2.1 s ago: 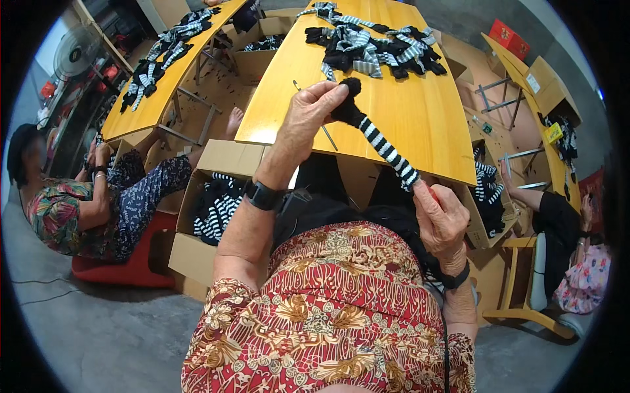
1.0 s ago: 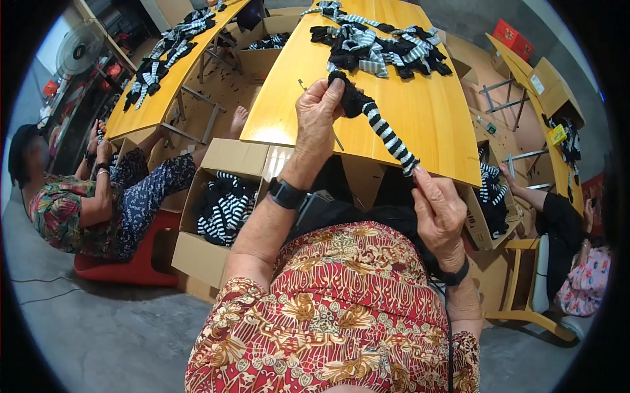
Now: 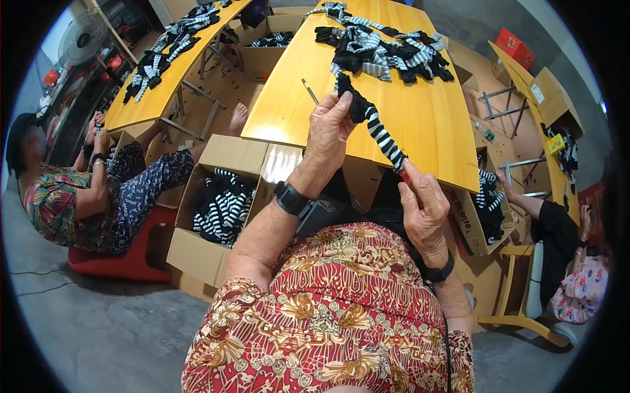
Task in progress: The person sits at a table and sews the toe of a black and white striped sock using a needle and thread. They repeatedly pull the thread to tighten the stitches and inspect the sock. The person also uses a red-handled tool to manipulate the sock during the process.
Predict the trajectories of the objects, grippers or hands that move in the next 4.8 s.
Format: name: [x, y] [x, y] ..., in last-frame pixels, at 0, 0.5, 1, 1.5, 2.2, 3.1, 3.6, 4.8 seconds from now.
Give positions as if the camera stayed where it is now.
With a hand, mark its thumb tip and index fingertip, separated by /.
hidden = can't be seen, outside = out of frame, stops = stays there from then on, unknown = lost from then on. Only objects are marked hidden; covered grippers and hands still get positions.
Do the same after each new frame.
black and white striped sock: [372, 115] [381, 136] [371, 167] [372, 163] [385, 157] [389, 160] [390, 157] [385, 148]
red-handled screwdriver: [404, 174] [427, 196] [418, 233] [420, 230] [416, 234] [420, 231] [419, 229] [420, 224]
left hand: [345, 96]/[350, 95] [350, 123]/[368, 107] [357, 136]/[361, 134] [352, 142]/[357, 129] [368, 139]/[369, 130] [382, 152]/[381, 149] [377, 135]/[380, 133] [367, 125]/[375, 119]
right hand: [406, 186]/[408, 162] [432, 200]/[424, 182] [420, 243]/[414, 207] [426, 243]/[415, 207] [414, 244]/[415, 209] [417, 243]/[418, 209] [415, 238]/[415, 205] [416, 232]/[417, 197]

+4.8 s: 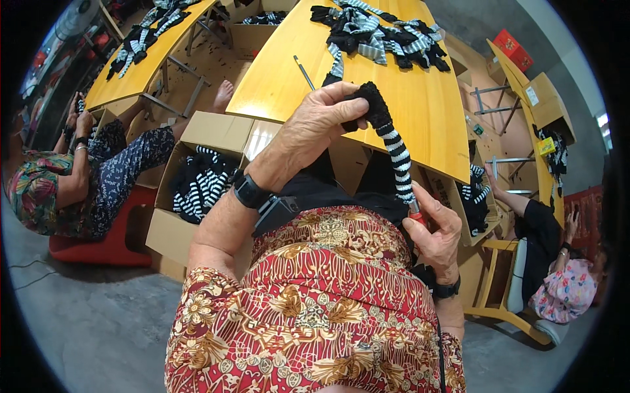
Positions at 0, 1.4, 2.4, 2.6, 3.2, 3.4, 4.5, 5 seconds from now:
black and white striped sock: [385, 129] [403, 122] [378, 148] [378, 151] [385, 139] [400, 134] [387, 141] [397, 139]
left hand: [368, 103]/[376, 98] [369, 121]/[370, 122] [381, 123]/[380, 124] [380, 130]/[378, 132] [384, 117]/[388, 120] [383, 112]/[387, 111] [378, 112]/[384, 113] [388, 125]/[389, 130]
right hand: [410, 219]/[413, 183] [411, 213]/[420, 182] [404, 228]/[406, 198] [403, 226]/[404, 195] [408, 223]/[408, 191] [412, 222]/[415, 191] [419, 222]/[412, 190] [430, 219]/[416, 186]

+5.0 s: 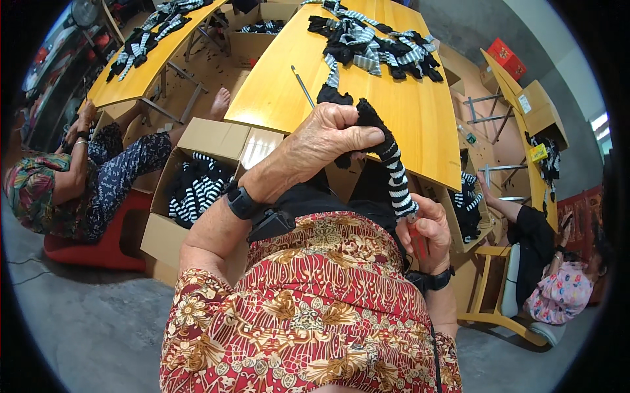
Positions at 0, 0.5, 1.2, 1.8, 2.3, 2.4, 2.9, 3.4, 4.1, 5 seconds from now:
black and white striped sock: [388, 147] [379, 132] [364, 138] [328, 116] [378, 134] [379, 134] [384, 135] [368, 131] [348, 107] [343, 113]
red-handled screwdriver: [411, 221] [405, 208] [391, 193] [453, 188] [420, 117] [423, 116] [412, 103] [388, 97] [405, 98] [391, 106]
left hand: [379, 135]/[380, 139] [337, 92]/[342, 89] [367, 117]/[384, 118] [330, 87]/[347, 101] [385, 140]/[388, 143] [374, 139]/[375, 144] [374, 141]/[377, 146] [353, 131]/[356, 105] [344, 100]/[344, 96] [339, 100]/[340, 97]
right hand: [420, 224]/[407, 193] [404, 213]/[408, 184] [392, 205]/[390, 180] [433, 192]/[434, 191] [400, 137]/[400, 135] [402, 139]/[403, 138] [396, 123]/[396, 123] [374, 119]/[373, 119] [381, 110]/[377, 102] [367, 120]/[368, 109]

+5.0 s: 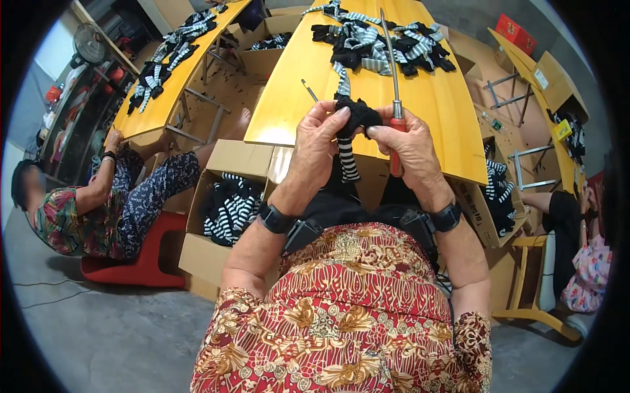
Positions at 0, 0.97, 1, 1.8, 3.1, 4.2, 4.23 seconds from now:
black and white striped sock: [350, 122] [288, 156] [284, 159] [301, 171] [365, 178] stops
red-handled screwdriver: [398, 108] [380, 139] [379, 138] [389, 160] [386, 146] [391, 141] [389, 140]
left hand: [344, 110]/[345, 107] [282, 138]/[289, 136] [276, 140]/[284, 138] [293, 163]/[296, 156] [366, 178]/[369, 176] [348, 188]/[348, 161] [353, 186]/[353, 162]
right hand: [374, 126]/[375, 114] [381, 149]/[376, 134] [380, 149]/[374, 134] [391, 172]/[380, 152] [374, 170]/[374, 149] [378, 166]/[380, 147] [376, 165]/[378, 146]

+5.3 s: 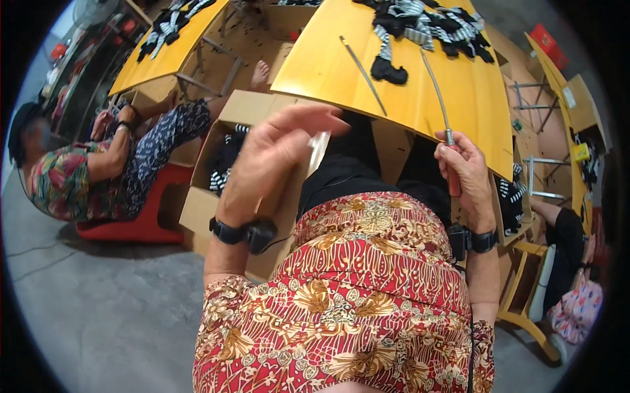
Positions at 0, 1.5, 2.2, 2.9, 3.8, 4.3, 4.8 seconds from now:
red-handled screwdriver: [449, 137] [469, 176] [436, 107] [384, 61] stops
grey striped inside-out sock: [385, 52] [406, 87] [403, 92] [377, 95] [432, 128] [455, 165] [430, 163]
left hand: [301, 135]/[322, 118] [397, 97]/[414, 91] [388, 71]/[404, 76] [359, 71]/[378, 75] [408, 101]/[419, 105] [435, 157]/[433, 160] [429, 153]/[426, 153]
right hand: [444, 147]/[440, 136] [476, 187]/[473, 168] [440, 115]/[440, 107] [413, 112]/[414, 100] [476, 159]/[476, 154] [455, 163]/[459, 160] [437, 160]/[433, 158]

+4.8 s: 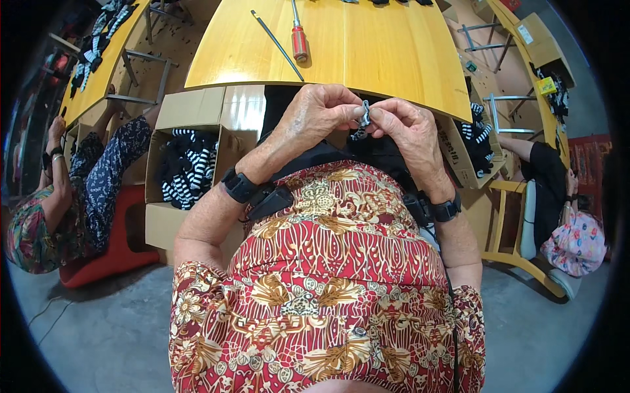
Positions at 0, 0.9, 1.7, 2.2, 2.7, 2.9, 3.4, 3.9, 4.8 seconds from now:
grey striped inside-out sock: [363, 120] [360, 119] [363, 114] [360, 113] [362, 100] [369, 97] [370, 89] [370, 83] [381, 79]
left hand: [363, 109]/[362, 109] [358, 106]/[358, 114] [363, 106]/[361, 108] [363, 100]/[360, 105] [362, 99]/[357, 103] [363, 89]/[363, 95] [366, 84]/[367, 87] [366, 75]/[356, 78] [378, 72]/[377, 65]
right hand: [375, 114]/[371, 113] [369, 111]/[367, 114] [374, 111]/[379, 116] [372, 109]/[374, 113] [375, 95]/[373, 99] [385, 92]/[382, 95] [384, 89]/[392, 96] [387, 76]/[387, 81] [400, 72]/[399, 76]

